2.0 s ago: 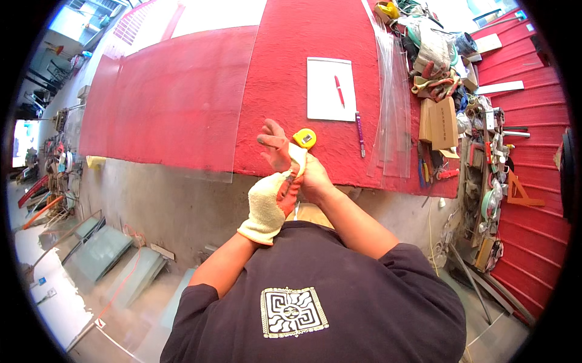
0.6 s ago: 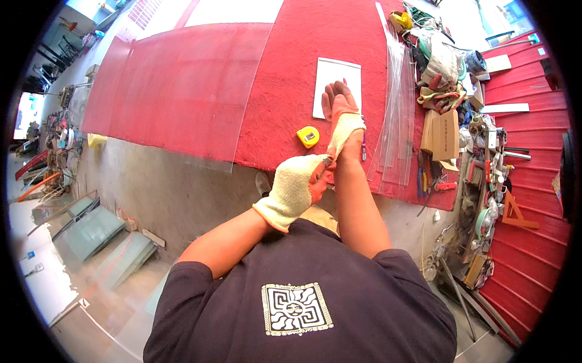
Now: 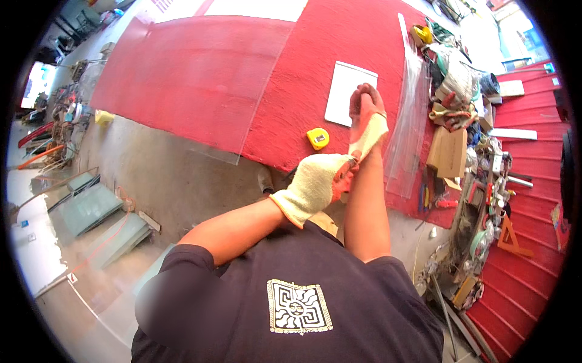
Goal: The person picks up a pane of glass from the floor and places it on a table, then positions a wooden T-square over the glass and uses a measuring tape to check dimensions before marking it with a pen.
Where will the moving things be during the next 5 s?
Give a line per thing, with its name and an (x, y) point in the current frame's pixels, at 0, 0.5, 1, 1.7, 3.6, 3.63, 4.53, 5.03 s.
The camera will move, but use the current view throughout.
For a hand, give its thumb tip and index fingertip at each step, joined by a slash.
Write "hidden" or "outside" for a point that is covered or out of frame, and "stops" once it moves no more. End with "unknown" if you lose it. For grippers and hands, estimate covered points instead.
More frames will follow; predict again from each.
left hand: (355, 177)/(358, 161) (349, 174)/(355, 156) (347, 174)/(352, 159) (299, 175)/(300, 173) (264, 231)/(267, 213) (256, 235)/(265, 214) (285, 243)/(280, 251) (194, 249)/(202, 244)
right hand: (365, 96)/(365, 87) (359, 85)/(350, 79) (374, 77)/(350, 60) (315, 185)/(301, 214) (205, 314)/(198, 311) (204, 306)/(193, 301) (214, 204)/(218, 200) (181, 224)/(181, 214)

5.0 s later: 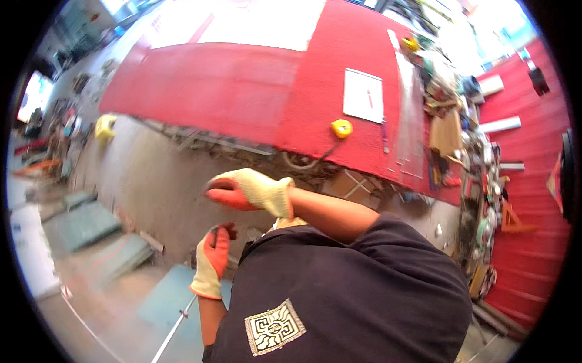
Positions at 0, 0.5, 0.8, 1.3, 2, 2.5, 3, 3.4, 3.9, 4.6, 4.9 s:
long T-square glass cutter with sliding knob: (184, 314) (184, 314) (182, 319) (171, 284) (145, 224) (212, 104) (258, 140) (327, 154) (346, 155) (355, 148) (354, 146)
left hand: (226, 232)/(232, 231) (188, 324)/(197, 324) (165, 341)/(170, 341) (144, 290)/(147, 285) (189, 194)/(194, 187) (190, 198)/(178, 184) (212, 201)/(207, 195) (208, 206)/(210, 194) (219, 207)/(217, 190) (214, 207)/(218, 186) (222, 212)/(223, 186)
right hand: (219, 197)/(216, 190) (271, 210)/(279, 217) (290, 206)/(297, 208) (259, 227)/(266, 223) (186, 232)/(186, 230) (206, 119)/(217, 138) (336, 64)/(314, 58) (410, 100)/(397, 96) (419, 113)/(408, 108) (425, 109)/(414, 102) (423, 107)/(415, 97)

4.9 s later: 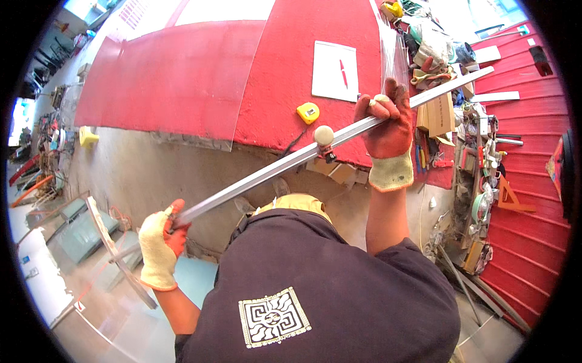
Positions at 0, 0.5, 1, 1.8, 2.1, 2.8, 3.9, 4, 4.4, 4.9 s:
long T-square glass cutter with sliding knob: (311, 150) (292, 160) (198, 157) (151, 172) (157, 163) (170, 124) (128, 114) (122, 117) (96, 126) (96, 143)
left hand: (186, 227)/(180, 204) (213, 248)/(211, 237) (167, 242)/(167, 238) (122, 245)/(120, 238) (125, 244)/(122, 237) (135, 217)/(135, 212) (129, 203)/(134, 201) (125, 202)/(129, 200) (101, 200)/(107, 199) (92, 208)/(101, 205)
right hand: (405, 92)/(394, 81) (380, 81)/(354, 66) (231, 93)/(216, 94) (186, 108)/(173, 109) (189, 101)/(180, 101) (230, 80)/(218, 88) (191, 107)/(204, 124) (176, 110)/(191, 127) (119, 149)/(132, 161) (102, 150)/(114, 156)

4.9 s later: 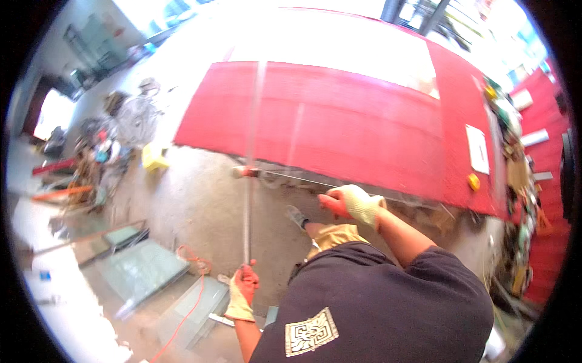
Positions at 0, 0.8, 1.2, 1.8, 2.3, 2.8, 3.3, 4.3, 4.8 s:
long T-square glass cutter with sliding knob: (248, 180) (171, 195) (125, 169) (128, 111) (149, 63) (181, 29) (211, 7) outside outside
left hand: (240, 267)/(251, 262) (181, 257)/(192, 257) (131, 224)/(139, 224) (117, 155)/(122, 159) (127, 101)/(132, 106) (153, 60)/(156, 66) (180, 31)/(182, 37) (214, 11)/(214, 17) outside/(228, 3)
right hand: (320, 198)/(326, 207) (192, 147)/(194, 134) (199, 146)/(202, 128) (188, 131)/(202, 119) (189, 121)/(199, 109) (197, 88)/(210, 78) (221, 44)/(232, 34) (230, 41)/(239, 36) (211, 38)/(217, 38)

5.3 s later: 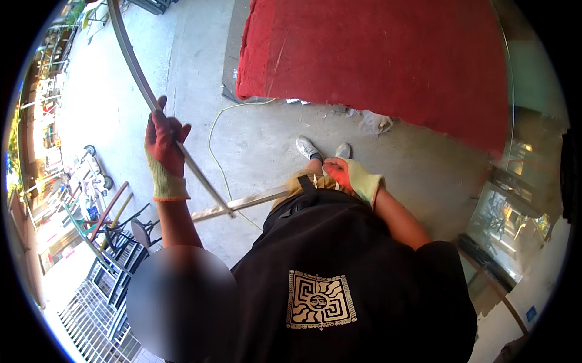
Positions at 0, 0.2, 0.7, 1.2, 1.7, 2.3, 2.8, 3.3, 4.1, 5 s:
long T-square glass cutter with sliding knob: (144, 86) (151, 59) (270, 53) (309, 55) (322, 61) (352, 67) (347, 68) (369, 8) outside outside
left hand: (157, 114)/(165, 101) (159, 77)/(171, 62) outside outside outside outside/(365, 2) (358, 15)/(360, 20) (377, 27)/(376, 31) (302, 20)/(305, 28) (286, 16)/(292, 23)
right hand: (327, 169)/(327, 165) (328, 176)/(330, 173) (338, 165)/(330, 157) (319, 147)/(306, 149) (324, 145)/(317, 146) (349, 145)/(344, 142) (347, 141)/(340, 139) (365, 143)/(354, 143) (298, 134)/(291, 137) (293, 139)/(284, 141)

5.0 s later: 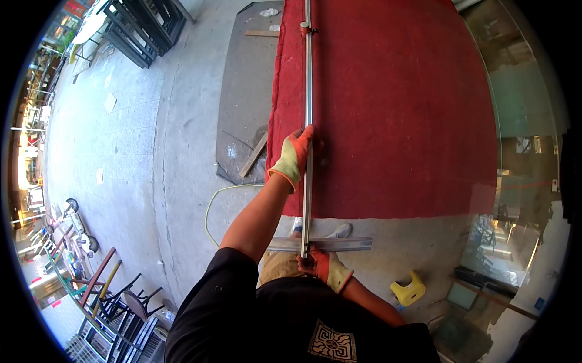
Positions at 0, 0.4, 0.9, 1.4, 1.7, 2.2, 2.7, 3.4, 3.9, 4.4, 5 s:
long T-square glass cutter with sliding knob: (308, 83) (308, 82) (306, 82) (329, 77) (371, 77) (447, 102) (485, 120) (510, 131) (532, 172) (544, 227) (520, 221)
left hand: (312, 126)/(316, 132) (310, 124)/(316, 130) (307, 124)/(312, 131) (332, 124)/(333, 131) (368, 119)/(369, 128) (436, 129)/(432, 135) (480, 145)/(476, 149) (515, 165)/(511, 169) (524, 198)/(523, 200) (514, 224)/(514, 222) (487, 194)/(484, 191)
right hand: (313, 246)/(304, 247) (310, 248)/(304, 245) (306, 244)/(296, 250) (331, 241)/(317, 246) (365, 237)/(356, 237) (433, 223)/(422, 228) (477, 220)/(472, 220) (498, 229)/(494, 228) (551, 223)/(550, 218) unknown

